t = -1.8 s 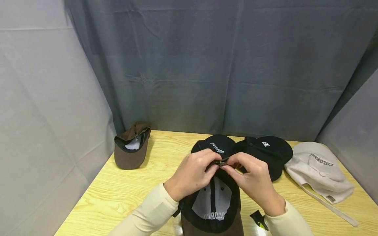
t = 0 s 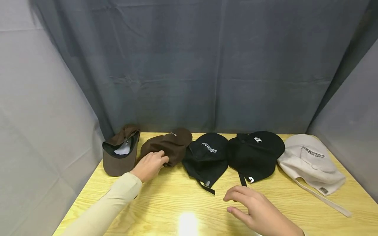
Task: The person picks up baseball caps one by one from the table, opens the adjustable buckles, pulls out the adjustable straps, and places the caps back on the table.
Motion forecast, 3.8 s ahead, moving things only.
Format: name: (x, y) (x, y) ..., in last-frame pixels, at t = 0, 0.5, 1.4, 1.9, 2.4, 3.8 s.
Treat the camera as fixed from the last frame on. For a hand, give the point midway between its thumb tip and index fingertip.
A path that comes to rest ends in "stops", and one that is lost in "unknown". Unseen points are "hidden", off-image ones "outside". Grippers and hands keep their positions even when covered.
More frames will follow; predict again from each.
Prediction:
left hand: (171, 163) (161, 160) (156, 179) (143, 160) (129, 139) (120, 124)
right hand: (230, 204) (234, 211) (230, 213) (231, 214) stops

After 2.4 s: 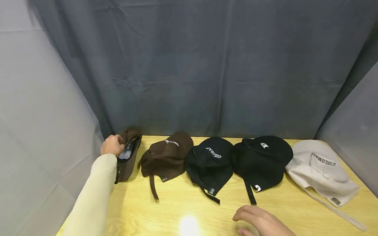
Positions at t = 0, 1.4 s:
brown Colorado baseball cap: (127, 153) (118, 156)
left hand: (131, 142) (122, 127)

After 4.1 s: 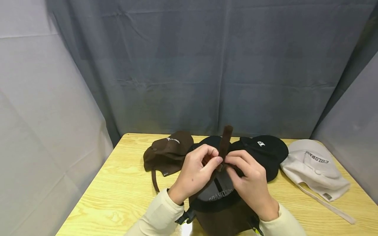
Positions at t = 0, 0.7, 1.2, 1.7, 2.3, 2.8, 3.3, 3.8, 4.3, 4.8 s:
brown Colorado baseball cap: (219, 197) (218, 201) (222, 201) (229, 202) (227, 202) (226, 200) (226, 201) (224, 204) (226, 204) (223, 204)
left hand: (224, 158) (223, 154) (227, 162) (233, 166) (230, 168) (227, 162) (229, 162) (228, 165) (229, 165) (225, 164)
right hand: (229, 160) (229, 165) (233, 166) (237, 164) (237, 159) (234, 161) (233, 163) (232, 165) (236, 165) (229, 166)

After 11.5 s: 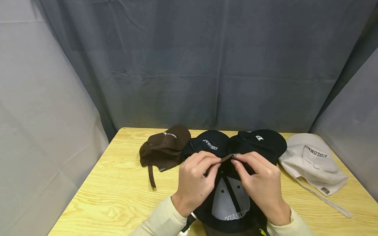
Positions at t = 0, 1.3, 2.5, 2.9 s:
right hand: (238, 158) (232, 164) (227, 169) unknown

